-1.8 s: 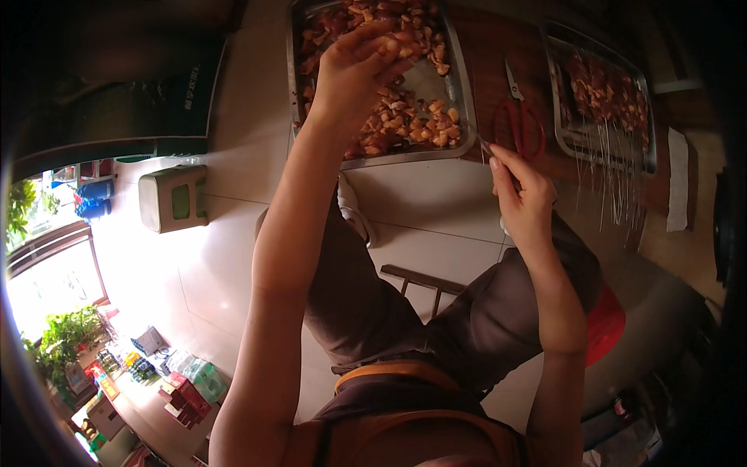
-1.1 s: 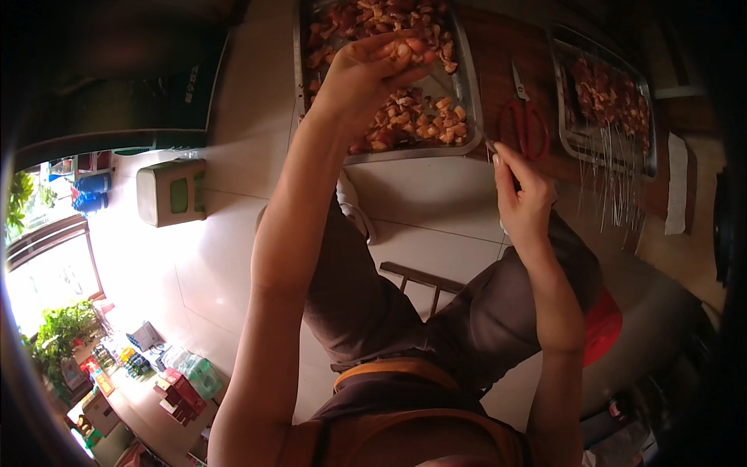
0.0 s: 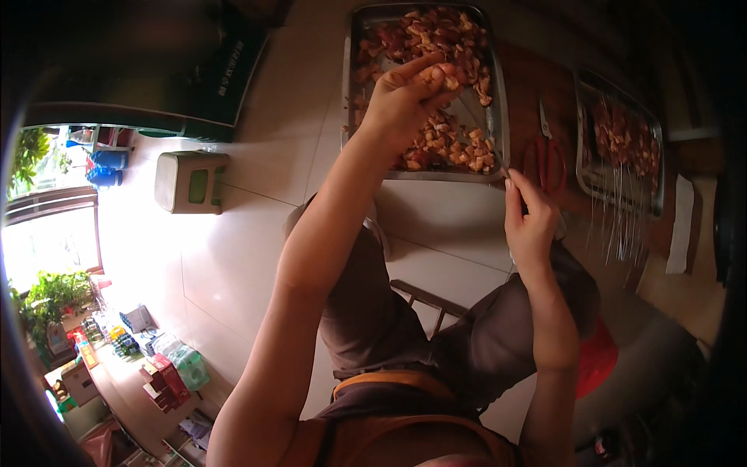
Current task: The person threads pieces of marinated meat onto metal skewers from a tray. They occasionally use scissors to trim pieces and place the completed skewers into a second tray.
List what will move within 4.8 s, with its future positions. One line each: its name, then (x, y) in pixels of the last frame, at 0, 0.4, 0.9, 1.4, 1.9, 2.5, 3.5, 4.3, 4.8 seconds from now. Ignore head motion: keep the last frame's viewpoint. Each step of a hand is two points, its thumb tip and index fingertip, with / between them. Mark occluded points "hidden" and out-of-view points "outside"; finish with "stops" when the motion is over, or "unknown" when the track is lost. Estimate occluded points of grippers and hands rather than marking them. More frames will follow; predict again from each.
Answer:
metal skewer: (477, 120) (476, 125) (464, 114) (500, 111) (505, 110) (497, 111) (461, 130) (466, 131) (469, 134)
pale fatty meat piece: (444, 76) (459, 84) (465, 103) (513, 138) (515, 132) (507, 132) (489, 157) stops
long red meat piece: hidden hidden hidden hidden hidden hidden (424, 86) (434, 85) (450, 93)
left hand: (432, 73)/(437, 56) (445, 82)/(452, 70) (453, 98)/(463, 94) (454, 128)/(451, 101) (367, 148)/(380, 110) (381, 111)/(387, 80) (408, 82)/(410, 67) (426, 89)/(406, 57) (437, 95)/(420, 63)
right hand: (509, 182)/(509, 170) (503, 191)/(493, 187) (497, 178)/(497, 165) (520, 171)/(516, 167) (523, 168)/(517, 163) (516, 167)/(510, 162) (501, 191)/(497, 179) stops

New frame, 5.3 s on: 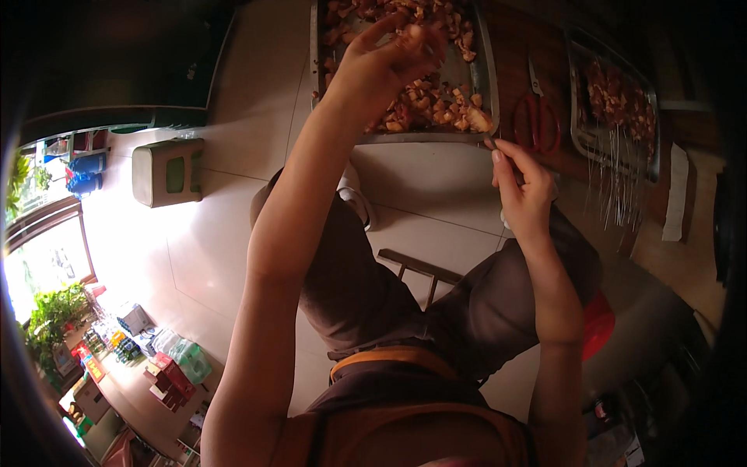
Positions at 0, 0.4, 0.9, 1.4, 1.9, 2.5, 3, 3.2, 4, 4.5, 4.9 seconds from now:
metal skewer: (453, 89) (452, 89) (453, 90) (446, 90) (446, 91) (445, 89) (444, 84) (444, 86) (463, 78) (490, 77) (468, 82)
pale fatty meat piece: (479, 119) (479, 119) (479, 120) (475, 119) (474, 120) (474, 118) (473, 118) (473, 119) (483, 111) (505, 104) (486, 110)
long red meat piece: (425, 40) (420, 36) (430, 53) (413, 43) (423, 50) (418, 47) (419, 50) (420, 52) (465, 81) (490, 76) (469, 82)
left hand: (408, 34)/(407, 22) (402, 33)/(407, 18) (428, 51)/(415, 25) (391, 31)/(381, 13) (414, 47)/(397, 27) (393, 41)/(382, 20) (389, 35)/(383, 15) (392, 45)/(384, 21) (429, 84)/(417, 48) (388, 72)/(390, 35) (397, 49)/(400, 25)
right hand: (495, 153)/(491, 143) (495, 153)/(492, 141) (493, 153)/(491, 142) (492, 153)/(491, 141) (490, 153)/(488, 141) (491, 153)/(489, 140) (492, 151)/(490, 136) (490, 151)/(489, 136) (496, 146)/(492, 140) (522, 140)/(517, 133) (505, 148)/(498, 141)

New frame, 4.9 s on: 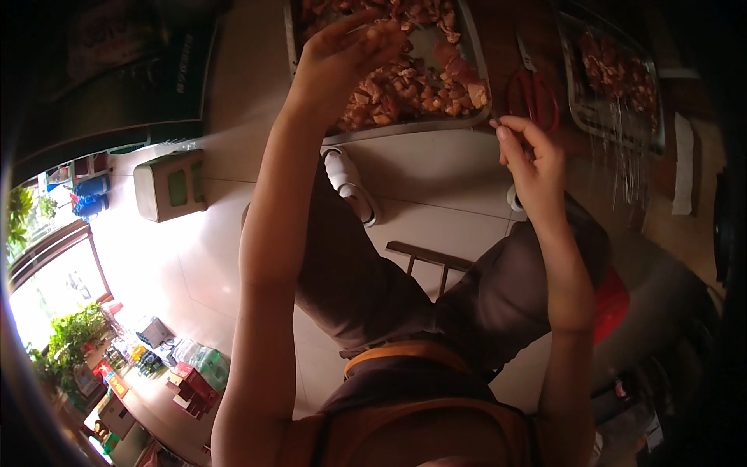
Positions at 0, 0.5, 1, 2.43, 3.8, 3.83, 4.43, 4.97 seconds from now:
metal skewer: (455, 65) (429, 74) (434, 69) (434, 72) (601, 72) (600, 68) hidden hidden
metal skewer: hidden hidden hidden hidden (497, 114) (497, 114) (491, 117) (432, 107)
pale fatty meat piece: (477, 93) (463, 106) (467, 101) (457, 102) (603, 74) (601, 71) hidden hidden
long red meat piece: (456, 65) (436, 80) (441, 76) (442, 83) (599, 58) (597, 54) hidden hidden
small orange meat piece: (383, 33) (367, 26) (377, 28) (417, 52) (595, 39) (591, 36) hidden hidden
left hand: (376, 39)/(378, 15) (363, 28)/(362, 4) (383, 38)/(374, 9) (410, 51)/(423, 41) (435, 43)/(408, 23) (427, 40)/(402, 22) (355, 26)/(348, 13) (367, 6)/(420, 10)
right hand: (500, 131)/(493, 124) (489, 138)/(484, 130) (492, 135)/(492, 126) (480, 137)/(479, 127) (603, 106)/(611, 99) (597, 107)/(605, 99) (490, 136)/(500, 140) (486, 184)/(492, 186)

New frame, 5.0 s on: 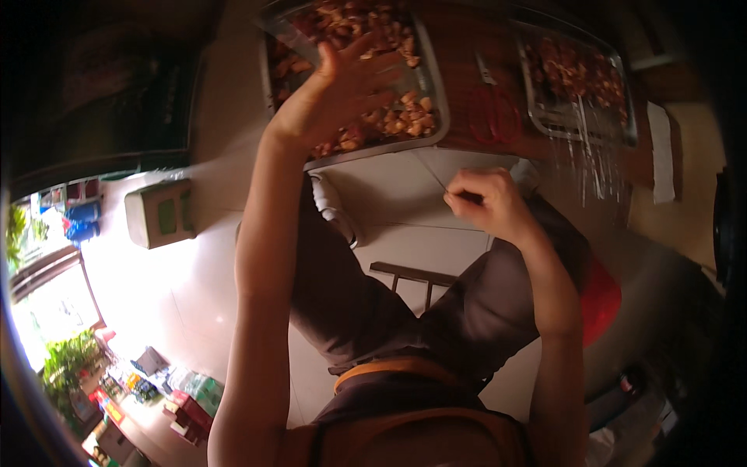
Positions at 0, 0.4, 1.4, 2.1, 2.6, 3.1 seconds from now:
metal skewer: (391, 128) (341, 68) (312, 77) (448, 57) (387, 76) (373, 95)
left hand: (324, 43)/(379, 39) (351, 39)/(396, 29) (381, 76)/(356, 26) (355, 129)/(384, 91) (319, 58)/(320, 40) (306, 51)/(302, 30)
right hand: (451, 196)/(458, 197) (426, 158)/(413, 147) (400, 142)/(392, 131) (479, 114)/(475, 108) (461, 145)/(456, 136) (460, 157)/(458, 146)

